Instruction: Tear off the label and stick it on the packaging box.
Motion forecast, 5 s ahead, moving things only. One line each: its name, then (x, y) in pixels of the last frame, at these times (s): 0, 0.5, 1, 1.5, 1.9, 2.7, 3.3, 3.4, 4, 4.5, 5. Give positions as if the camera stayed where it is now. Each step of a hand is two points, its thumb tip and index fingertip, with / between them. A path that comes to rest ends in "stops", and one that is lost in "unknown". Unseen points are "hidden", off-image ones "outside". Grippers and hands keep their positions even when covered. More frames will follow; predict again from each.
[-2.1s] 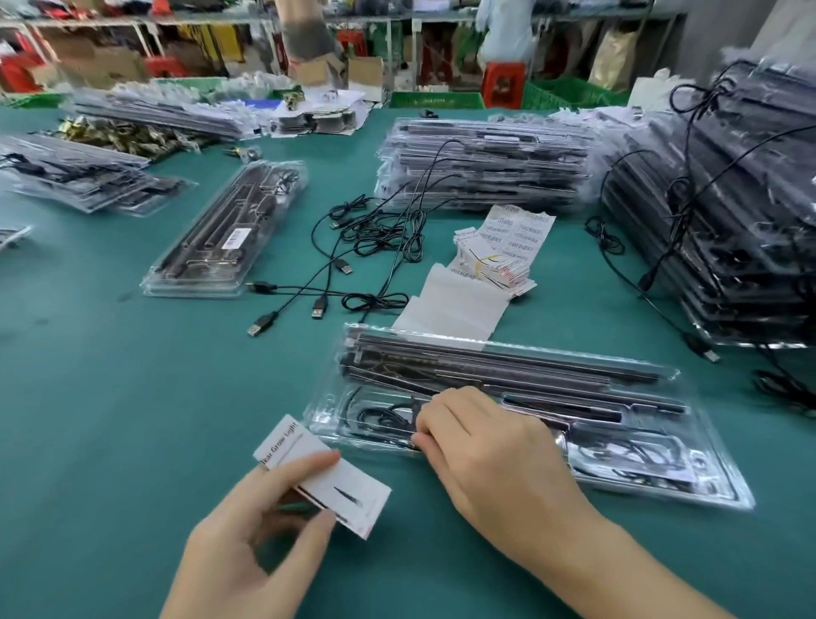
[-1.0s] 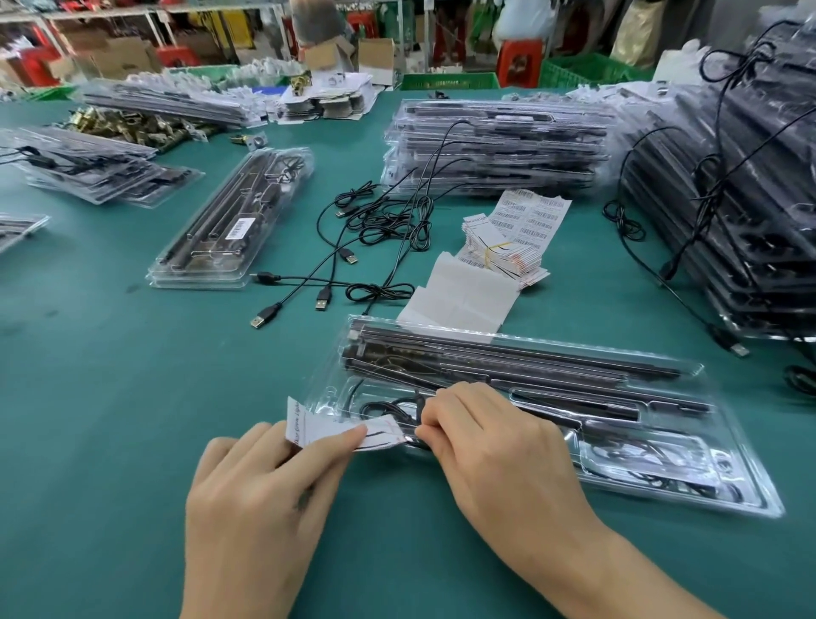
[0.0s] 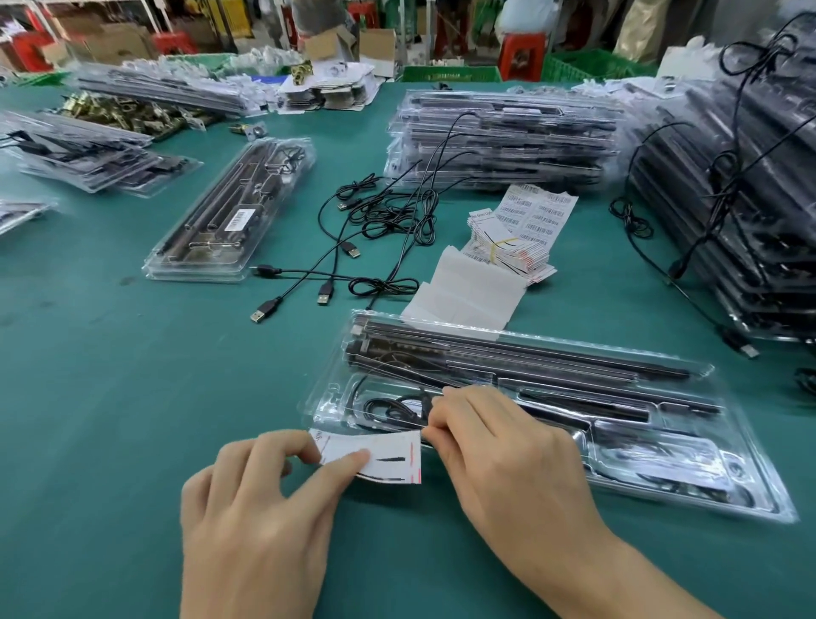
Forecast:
white printed instruction card: (367, 456) (359, 485) (360, 482) (367, 431) (366, 417) (394, 405) (399, 407) (400, 408) (405, 406) (403, 405) (399, 401)
left hand: (319, 465)/(350, 456) (336, 465)/(362, 450) (377, 502)/(365, 474) (367, 438)/(363, 434) (335, 441)/(362, 423) (359, 490)/(380, 441) (333, 431)/(355, 420) (330, 429)/(354, 425) (408, 441)/(400, 443) (423, 498)/(441, 451) (425, 475)/(433, 439)
right hand: (436, 417)/(447, 434) (436, 416)/(443, 433) (436, 416)/(445, 435) (440, 414)/(448, 433) (438, 418)/(445, 431) (437, 417)/(445, 435) (448, 464)/(456, 453) (454, 463)/(475, 454) (467, 439)/(482, 443) (472, 430)/(484, 433) (468, 429)/(481, 432)

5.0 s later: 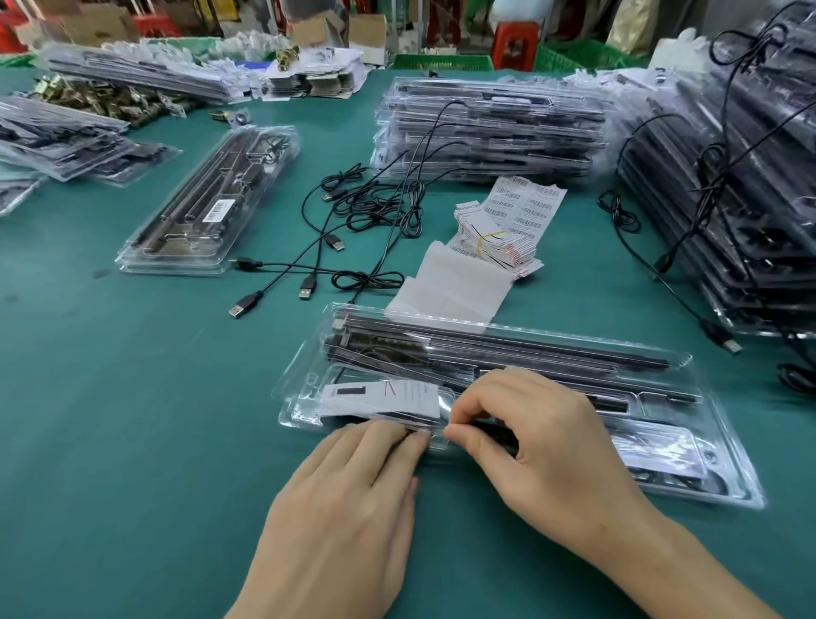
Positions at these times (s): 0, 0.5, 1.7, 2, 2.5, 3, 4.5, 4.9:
white printed instruction card: (380, 400) (377, 400) (383, 397) (380, 398) (378, 402) (368, 401) (362, 443) (364, 440)
clear blister pack with black grow light: (516, 402) (513, 399) (514, 400) (514, 401) (512, 400) (511, 400) (490, 410) (488, 406)
left hand: (405, 475)/(415, 438) (385, 480)/(413, 453) (384, 442)/(400, 447) (386, 452)/(410, 454) (303, 451)/(334, 411) (295, 420)/(323, 414) (282, 449)/(280, 469) (279, 444)/(281, 465)
right hand: (450, 428)/(463, 431) (447, 434)/(461, 440) (438, 476)/(458, 464) (443, 482)/(454, 469) (416, 467)/(415, 413) (409, 462)/(403, 419) (468, 460)/(456, 448) (479, 453)/(469, 433)

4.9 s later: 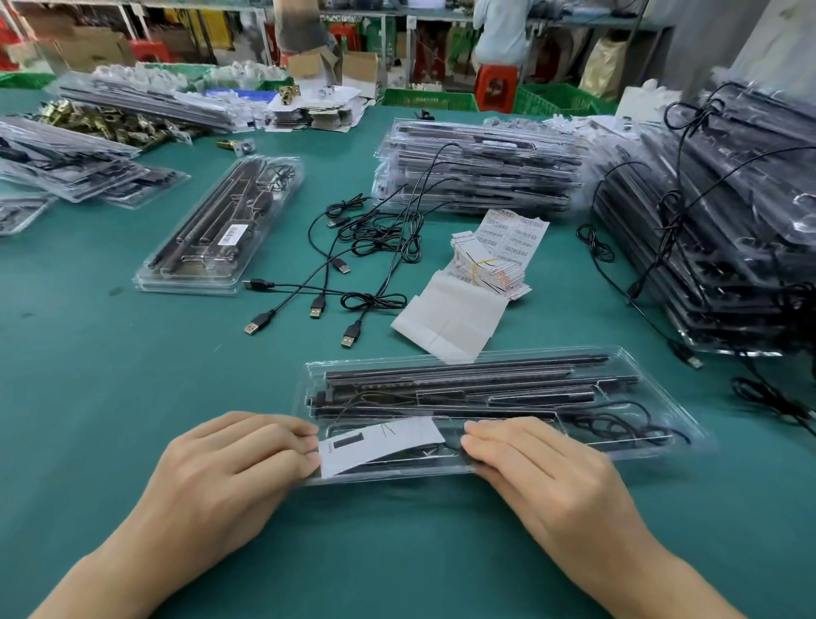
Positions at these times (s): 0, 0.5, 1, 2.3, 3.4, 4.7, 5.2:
white printed instruction card: (380, 444) (375, 428) (393, 238) hidden hidden hidden hidden
clear blister pack with black grow light: (491, 411) (488, 405) (528, 362) (437, 451) (427, 447) stops
strip of barcode label paper: (469, 287) (469, 287) (469, 287) (470, 287) (451, 298) (463, 306) (464, 308)
left hand: (304, 448)/(304, 468) (294, 434)/(288, 448) (311, 178)/(331, 171) (401, 406)/(398, 351) (411, 339)/(394, 291) (439, 344)/(433, 347) (435, 344)/(427, 350)
right hand: (482, 455)/(473, 438) (520, 423)/(507, 409) (549, 313)/(555, 321) (494, 298)/(517, 294) (422, 397)/(440, 361) (440, 354)/(434, 352) (448, 350)/(449, 347)

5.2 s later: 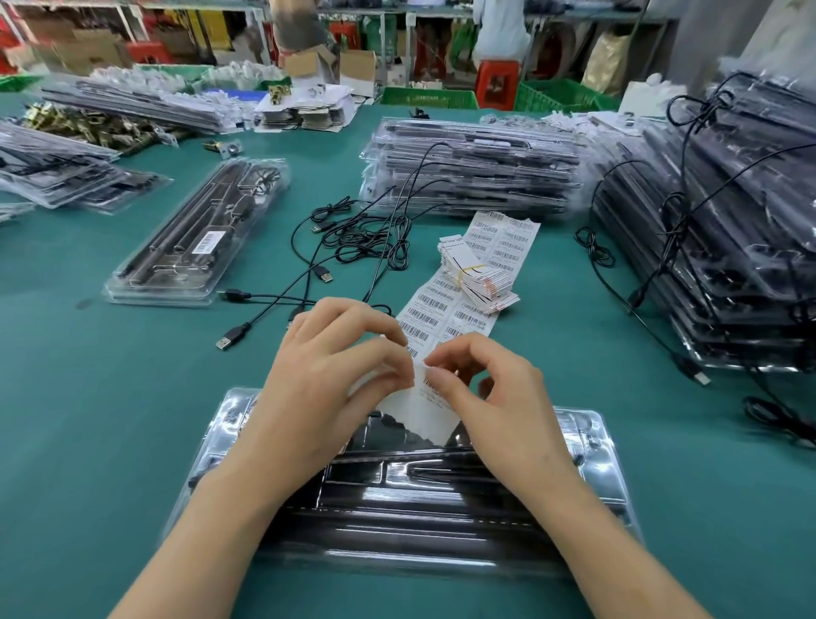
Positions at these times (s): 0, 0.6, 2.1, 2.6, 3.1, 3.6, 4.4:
white printed instruction card: hidden hidden hidden hidden (286, 458) (250, 426) (248, 361)
clear blister pack with black grow light: (408, 482) (408, 482) (397, 484) (409, 487) (386, 529) (379, 509) (347, 467)
strip of barcode label paper: (449, 322) (467, 300) (463, 295) stops
small white barcode sticker: (398, 376) (417, 356) (521, 428) (518, 433) (518, 461) (513, 459) (483, 450)
left hand: (412, 366)/(403, 372) (415, 356)/(401, 348) (497, 463)/(511, 435) (380, 468)/(377, 362) (286, 512)/(297, 429) (203, 390)/(225, 389) (215, 304)/(223, 332)
right hand: (428, 371)/(428, 369) (508, 334)/(497, 334) (508, 408)/(553, 419) (526, 416)/(562, 392) (512, 457)/(534, 425) (513, 456)/(537, 463) (469, 441)/(470, 445)

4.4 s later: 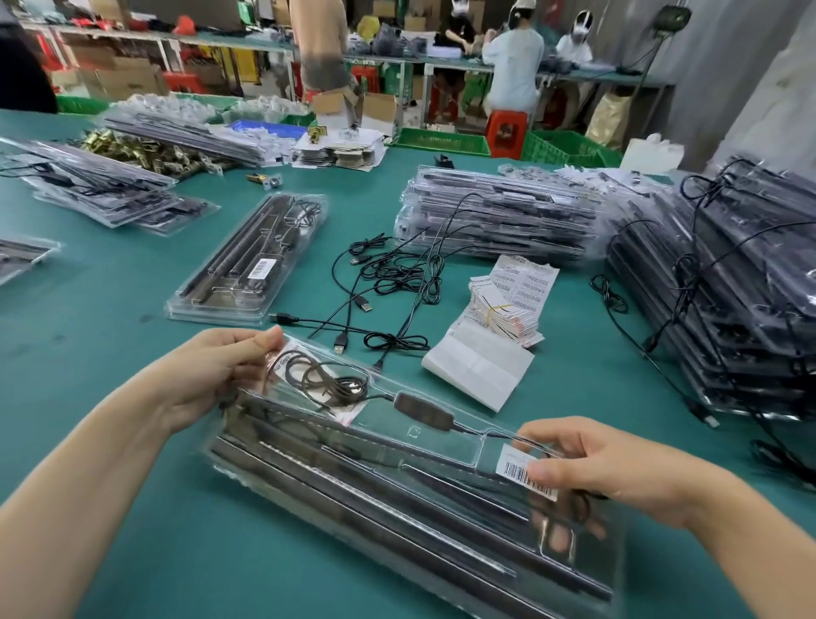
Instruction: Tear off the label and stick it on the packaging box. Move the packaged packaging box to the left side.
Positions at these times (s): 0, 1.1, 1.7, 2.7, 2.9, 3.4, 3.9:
clear blister pack with black grow light: (414, 479) (244, 237) (248, 245) hidden hidden hidden (310, 242)
small white barcode sticker: (527, 472) (255, 237) (257, 255) hidden hidden hidden hidden
clear blister pack with black grow light: (500, 185) (500, 185) (500, 185) (513, 190) (512, 188) (508, 161) (473, 222)
left hand: (291, 328)/(288, 352) (232, 331)/(225, 274) (244, 333)/(237, 290) (477, 180)/(425, 175) (476, 191)/(425, 182) (462, 160)/(452, 162) (348, 262)/(340, 261)
right hand: (516, 463)/(511, 468) (262, 248)/(276, 258) (257, 268)/(275, 285) (510, 338)/(504, 325) (507, 336)/(505, 324) (509, 335)/(506, 327) (557, 320)/(527, 301)

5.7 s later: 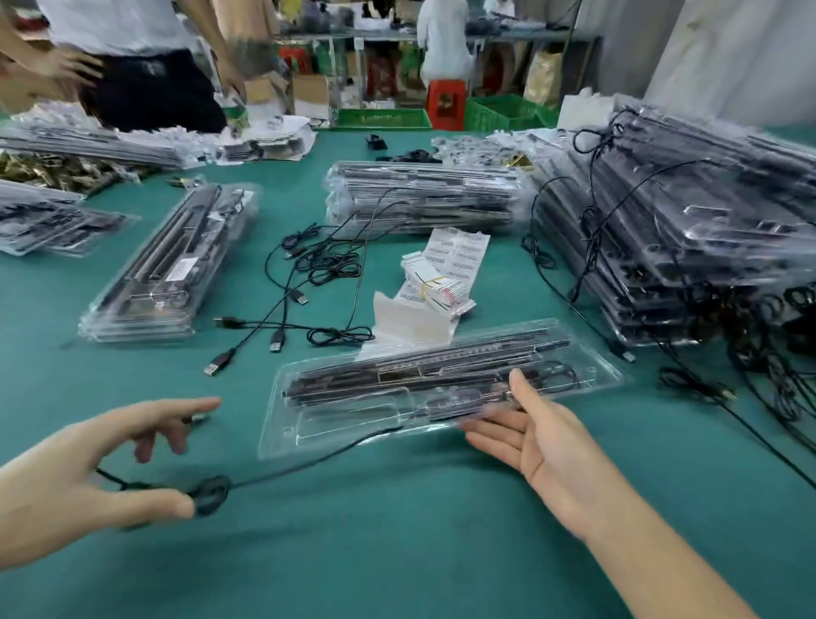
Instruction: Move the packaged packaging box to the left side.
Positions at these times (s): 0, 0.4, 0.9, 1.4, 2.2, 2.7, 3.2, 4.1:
clear blister pack with black grow light: (436, 385) (428, 395) (428, 395) (428, 395) (428, 395) (429, 391) (414, 400) (407, 398)
coiled black USB cable: (204, 493) (217, 548) (330, 415) (229, 404) (344, 352) (288, 433) (318, 480) (417, 463)
left hand: (157, 524)/(180, 431) (226, 383)/(254, 380) (291, 229)/(322, 235) (139, 209)/(229, 254) (324, 297)/(338, 329) (296, 405)/(313, 372) (358, 435)/(357, 450) (419, 442)/(419, 463)
right hand: (510, 373)/(491, 394) (446, 438)/(445, 458) (338, 475)/(340, 477) (358, 458)/(354, 477) (335, 448)/(366, 472) (367, 423)/(367, 467) (395, 395)/(390, 446) (409, 395)/(373, 397)

